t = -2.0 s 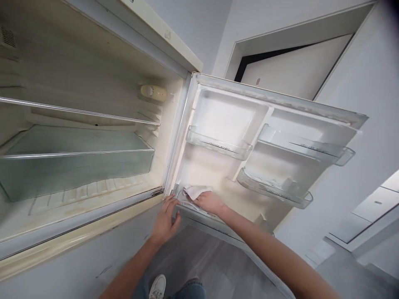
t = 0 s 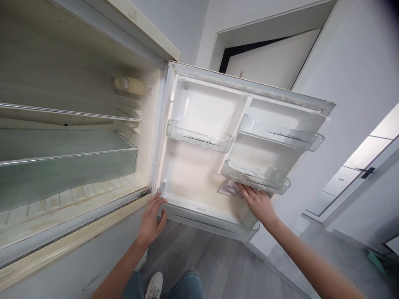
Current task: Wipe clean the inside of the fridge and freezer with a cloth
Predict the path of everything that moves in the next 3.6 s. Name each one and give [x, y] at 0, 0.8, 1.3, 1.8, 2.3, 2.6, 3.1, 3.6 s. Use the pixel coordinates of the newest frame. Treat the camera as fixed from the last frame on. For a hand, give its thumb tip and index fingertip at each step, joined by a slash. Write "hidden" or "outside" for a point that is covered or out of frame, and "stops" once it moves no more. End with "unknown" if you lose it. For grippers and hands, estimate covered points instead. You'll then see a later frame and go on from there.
light grey cleaning cloth: [232, 189] [230, 208] [211, 214] [186, 209] [169, 202] [169, 199] [177, 188] [161, 208]
left hand: [163, 209]/[167, 202] [164, 209]/[168, 203] [164, 209]/[168, 202] [164, 209]/[168, 203] [164, 210]/[167, 202] [165, 210]/[168, 203] [153, 231]/[152, 218] [151, 236]/[149, 218]
right hand: [250, 193]/[238, 183] [240, 211]/[232, 208] [223, 216]/[216, 218] [196, 211]/[188, 208] [169, 211]/[160, 200] [176, 199]/[170, 196] [182, 183]/[176, 180] [161, 216]/[159, 211]

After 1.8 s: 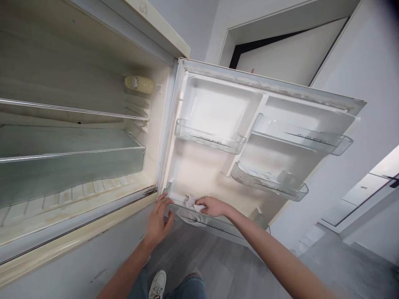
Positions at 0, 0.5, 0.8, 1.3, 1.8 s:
light grey cleaning cloth: [192, 210] [174, 202] [175, 200] [183, 188] [167, 208]
left hand: [169, 210]/[174, 203] [170, 210]/[173, 203] [170, 210]/[174, 203] [158, 231]/[158, 217] [156, 235]/[155, 217]
right hand: [202, 213]/[194, 210] [175, 211]/[166, 200] [182, 199]/[176, 196] [189, 184]/[182, 180] [166, 217]/[164, 211]

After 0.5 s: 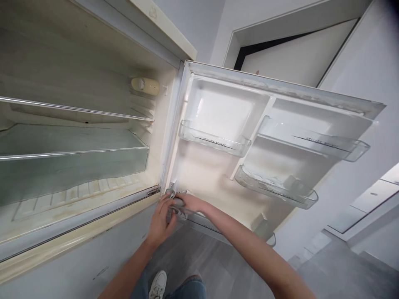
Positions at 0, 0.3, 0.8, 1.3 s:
light grey cleaning cloth: [177, 203] [177, 200] [186, 189] [170, 209]
left hand: [172, 211]/[176, 203] [173, 211]/[177, 204] [161, 231]/[161, 217] [158, 236]/[158, 217]
right hand: [178, 212]/[169, 200] [185, 200]/[179, 197] [192, 185]/[185, 181] [169, 218]/[167, 211]

